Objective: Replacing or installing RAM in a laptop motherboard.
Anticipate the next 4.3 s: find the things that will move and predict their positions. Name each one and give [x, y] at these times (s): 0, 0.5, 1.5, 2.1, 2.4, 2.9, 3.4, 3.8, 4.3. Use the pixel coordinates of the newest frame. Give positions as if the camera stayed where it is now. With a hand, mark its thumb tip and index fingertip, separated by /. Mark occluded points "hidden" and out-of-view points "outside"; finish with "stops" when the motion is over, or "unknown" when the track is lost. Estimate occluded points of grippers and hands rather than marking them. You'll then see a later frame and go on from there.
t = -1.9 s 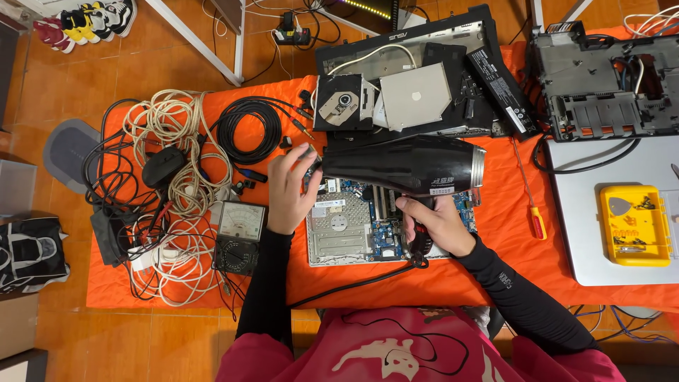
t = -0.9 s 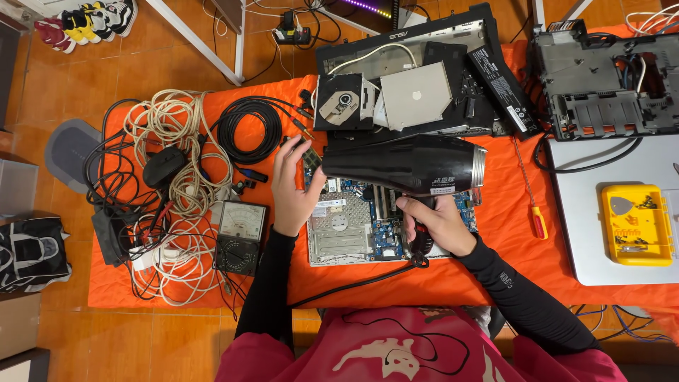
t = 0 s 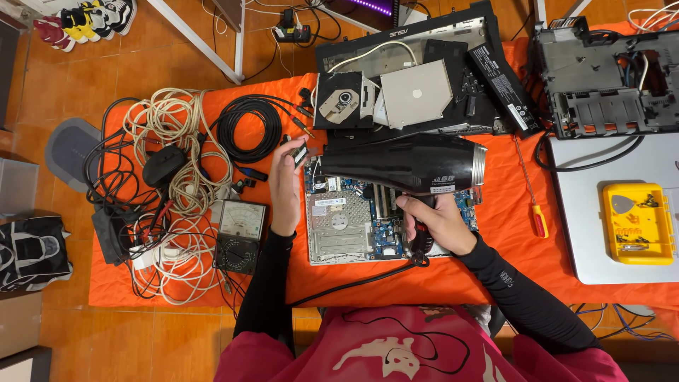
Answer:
black hair dryer: [416, 164] [415, 164] [425, 167] [421, 161] [419, 150] [437, 160] [435, 178] [451, 189] [462, 185]
green RAM stick with white label: [300, 155] [300, 155] [313, 161] [317, 172] [307, 165] [297, 163] [298, 155] [364, 118] [476, 82]
left hand: [286, 157]/[302, 143] [282, 156]/[301, 141] [329, 177]/[303, 165] [336, 189]/[314, 171] [311, 185]/[302, 159] [282, 166]/[303, 144] [301, 159]/[287, 141] [363, 127]/[347, 93] [475, 81]/[475, 63]
right hand: [404, 202]/[400, 202] [402, 202]/[399, 203] [417, 204]/[416, 204] [415, 193]/[416, 195] [419, 181]/[418, 182] [429, 192]/[426, 189] [427, 224]/[429, 211] [428, 236]/[424, 222] [432, 228]/[426, 215]

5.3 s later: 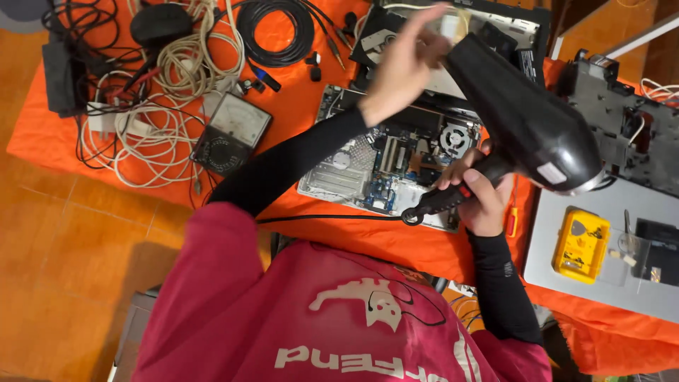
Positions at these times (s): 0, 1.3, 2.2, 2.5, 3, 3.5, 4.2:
black hair dryer: [525, 119] [249, 28] stops
green RAM stick with white label: [453, 27] [311, 120] [338, 115] [401, 116] [394, 114] [387, 124] [387, 135]
left hand: [442, 49]/[443, 17] [305, 129]/[289, 109] [337, 120]/[329, 96] [392, 123]/[389, 95] [383, 127]/[382, 106] [373, 136]/[373, 117] [373, 146]/[372, 128]
right hand: [469, 173]/[480, 149] [313, 87]/[309, 73] [439, 148]/[435, 139] [410, 143]/[426, 108] [404, 141]/[416, 120] [402, 146]/[411, 129] [401, 154]/[406, 137]

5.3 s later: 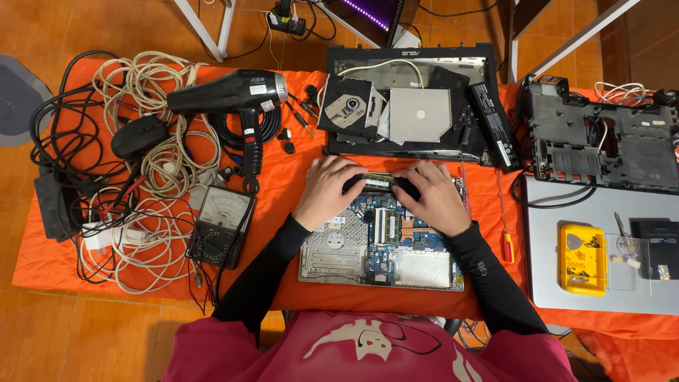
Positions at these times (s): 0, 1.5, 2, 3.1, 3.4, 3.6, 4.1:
green RAM stick with white label: [378, 183] [367, 174] [367, 174] [367, 174] hidden hidden hidden
left hand: [362, 182]/[362, 170] [356, 176]/[348, 165] [143, 167]/[123, 161] [325, 161]/[331, 146] [380, 179]/[393, 166] [386, 185]/[401, 169] [385, 194]/[401, 170]
right hand: [396, 191]/[397, 175] [385, 188]/[385, 176] [380, 176]/[382, 165] [392, 174]/[405, 142] [396, 180]/[402, 154] [401, 179]/[401, 163] [401, 178]/[400, 167]

